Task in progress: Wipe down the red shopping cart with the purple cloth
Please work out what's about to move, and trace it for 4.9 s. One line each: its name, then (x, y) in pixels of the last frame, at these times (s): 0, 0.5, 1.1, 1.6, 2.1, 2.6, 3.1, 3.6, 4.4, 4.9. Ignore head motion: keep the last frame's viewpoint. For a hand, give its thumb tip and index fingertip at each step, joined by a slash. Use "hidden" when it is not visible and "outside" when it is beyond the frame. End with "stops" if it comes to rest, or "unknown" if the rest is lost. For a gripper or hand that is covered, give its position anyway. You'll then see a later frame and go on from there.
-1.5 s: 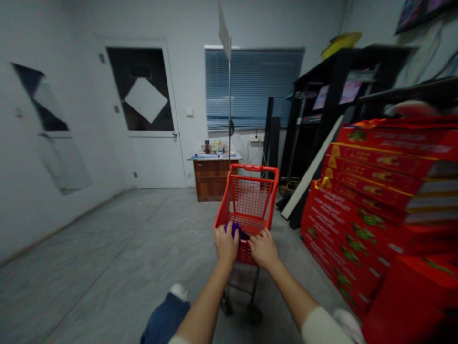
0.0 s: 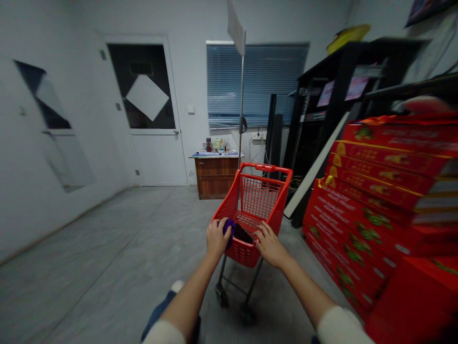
red shopping cart: (252, 219) (254, 220) (255, 220) (260, 219) (266, 221) (269, 222) (273, 225) (273, 225) (267, 224) (267, 223)
purple cloth: (228, 229) (224, 230) (224, 233) (225, 238) (232, 229) (231, 230) (231, 229) (232, 227) (243, 219) (241, 220)
left hand: (229, 227)/(228, 219) (224, 225)/(224, 217) (227, 226)/(226, 219) (227, 231)/(229, 224) (236, 226)/(233, 222) (242, 223)/(236, 219) (232, 224)/(229, 218) (235, 223)/(231, 216) (248, 217)/(242, 210) (243, 217)/(240, 208)
right hand: (256, 239)/(254, 235) (253, 238)/(251, 230) (250, 237)/(252, 230) (251, 226)/(253, 224) (256, 224)/(256, 223) (258, 223)/(259, 224) (270, 221)/(271, 224) (267, 222)/(267, 226) (274, 217)/(274, 222) (273, 217)/(273, 222)

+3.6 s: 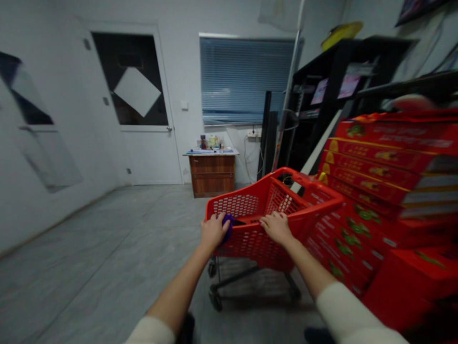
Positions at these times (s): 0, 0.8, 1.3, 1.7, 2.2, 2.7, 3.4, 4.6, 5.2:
red shopping cart: (267, 223) (261, 222) (261, 221) (260, 222) (259, 223) (258, 223) (257, 220) stops
purple cloth: (226, 226) (238, 218) (235, 218) (237, 218) (248, 216) (251, 218) (249, 218) (250, 217) (260, 215)
left hand: (229, 222)/(225, 214) (242, 215)/(236, 209) (238, 216)/(234, 207) (239, 215)/(237, 206) (251, 215)/(249, 207) (255, 212)/(253, 207) (252, 209)/(251, 205) (255, 207)/(254, 204) (264, 208)/(264, 204)
right hand: (262, 220)/(261, 224) (268, 215)/(268, 219) (267, 215)/(268, 219) (275, 215)/(271, 210) (274, 216)/(271, 216) (283, 214)/(278, 207) (294, 212)/(290, 211) (301, 212)/(300, 205) (290, 215)/(290, 209)

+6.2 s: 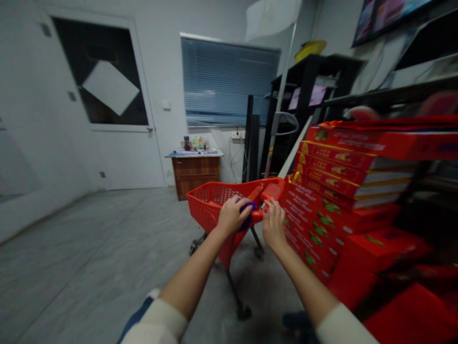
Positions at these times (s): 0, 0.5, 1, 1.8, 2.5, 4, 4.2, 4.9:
red shopping cart: (234, 218) (232, 216) (236, 212) (247, 205) (239, 210) (235, 209) stops
purple cloth: (245, 213) (234, 213) (228, 210) (223, 207) (226, 200) (235, 203) (223, 198) (222, 202)
left hand: (250, 206)/(250, 203) (241, 203)/(241, 201) (232, 200)/(232, 198) (247, 197)/(243, 197) (240, 197)/(238, 191) (245, 199)/(244, 194) (230, 193)/(229, 187) (231, 199)/(229, 193)
right hand: (266, 212)/(264, 201) (265, 207)/(261, 195) (267, 199)/(263, 190) (259, 199)/(259, 191) (259, 204)/(254, 195) (251, 207)/(249, 198) (252, 208)/(253, 201) (245, 210)/(241, 201)

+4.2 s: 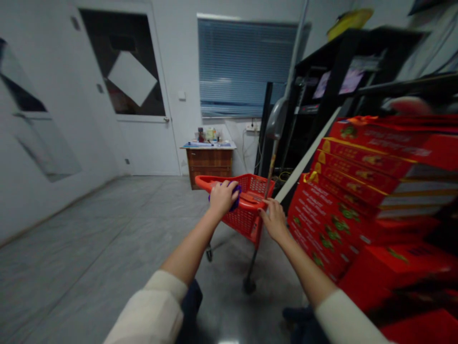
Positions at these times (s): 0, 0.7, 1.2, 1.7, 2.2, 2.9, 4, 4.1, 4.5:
purple cloth: (232, 196) (230, 199) (222, 201) (205, 196) (217, 206) (216, 222) (221, 210) (221, 208) (230, 211)
left hand: (239, 192)/(238, 185) (239, 198)/(238, 192) (228, 194)/(226, 188) (214, 200)/(211, 190) (226, 218)/(235, 211) (225, 232)/(233, 227) (230, 212)/(235, 206) (228, 209)/(231, 203) (240, 214)/(240, 210)
right hand: (260, 208)/(262, 200) (253, 207)/(250, 198) (242, 207)/(244, 200) (239, 208)/(237, 204) (244, 211)/(242, 205) (243, 217)/(238, 207) (243, 225)/(239, 211) (245, 223)/(242, 212) (255, 223)/(253, 218)

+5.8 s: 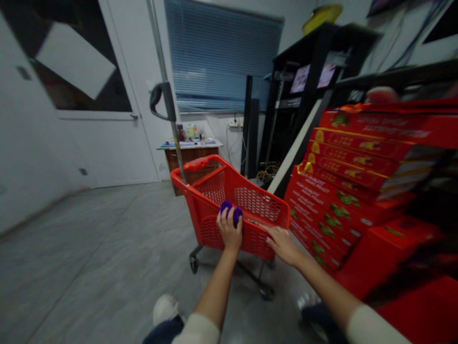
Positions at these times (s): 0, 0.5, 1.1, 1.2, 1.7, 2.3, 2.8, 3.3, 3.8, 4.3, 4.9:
purple cloth: (230, 213) (233, 222) (234, 234) (237, 241) (247, 243) (251, 229) (227, 215) (232, 230) (227, 231) (215, 229) (214, 237)
left hand: (238, 218)/(232, 208) (237, 226)/(230, 216) (233, 234)/(226, 226) (235, 238)/(229, 230) (249, 251)/(248, 239) (254, 237)/(252, 224) (240, 217)/(242, 209) (244, 230)/(244, 223) (239, 229)/(238, 224) (217, 226)/(214, 219) (217, 239)/(208, 232)
right hand: (267, 238)/(260, 226) (262, 238)/(255, 225) (269, 240)/(260, 222) (268, 240)/(260, 223) (267, 235)/(260, 228) (266, 234)/(261, 229) (257, 238)/(256, 234) (261, 231)/(259, 228) (254, 234)/(253, 231) (249, 230)/(248, 232) (246, 233)/(246, 236)

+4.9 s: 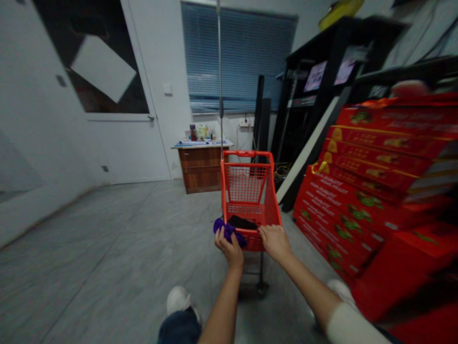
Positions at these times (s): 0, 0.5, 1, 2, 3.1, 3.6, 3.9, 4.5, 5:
red shopping cart: (248, 203) (256, 202) (260, 203) (258, 204) (260, 203) (260, 204) (262, 205) (268, 205) (270, 207)
purple cloth: (228, 232) (231, 233) (235, 233) (242, 243) (231, 222) (230, 227) (232, 231) (234, 233) (226, 229)
left hand: (231, 234)/(222, 227) (230, 232)/(220, 226) (238, 233)/(230, 225) (246, 245)/(240, 237) (238, 214)/(234, 211) (237, 214)/(233, 211) (240, 220)/(235, 217) (242, 220)/(237, 222) (241, 215)/(234, 216)
right hand: (260, 230)/(260, 233) (260, 233)/(253, 226) (261, 234)/(253, 225) (262, 231)/(255, 227) (264, 230)/(260, 224) (255, 232)/(254, 225) (262, 220)/(261, 214) (253, 223)/(255, 219) (266, 214)/(266, 213)

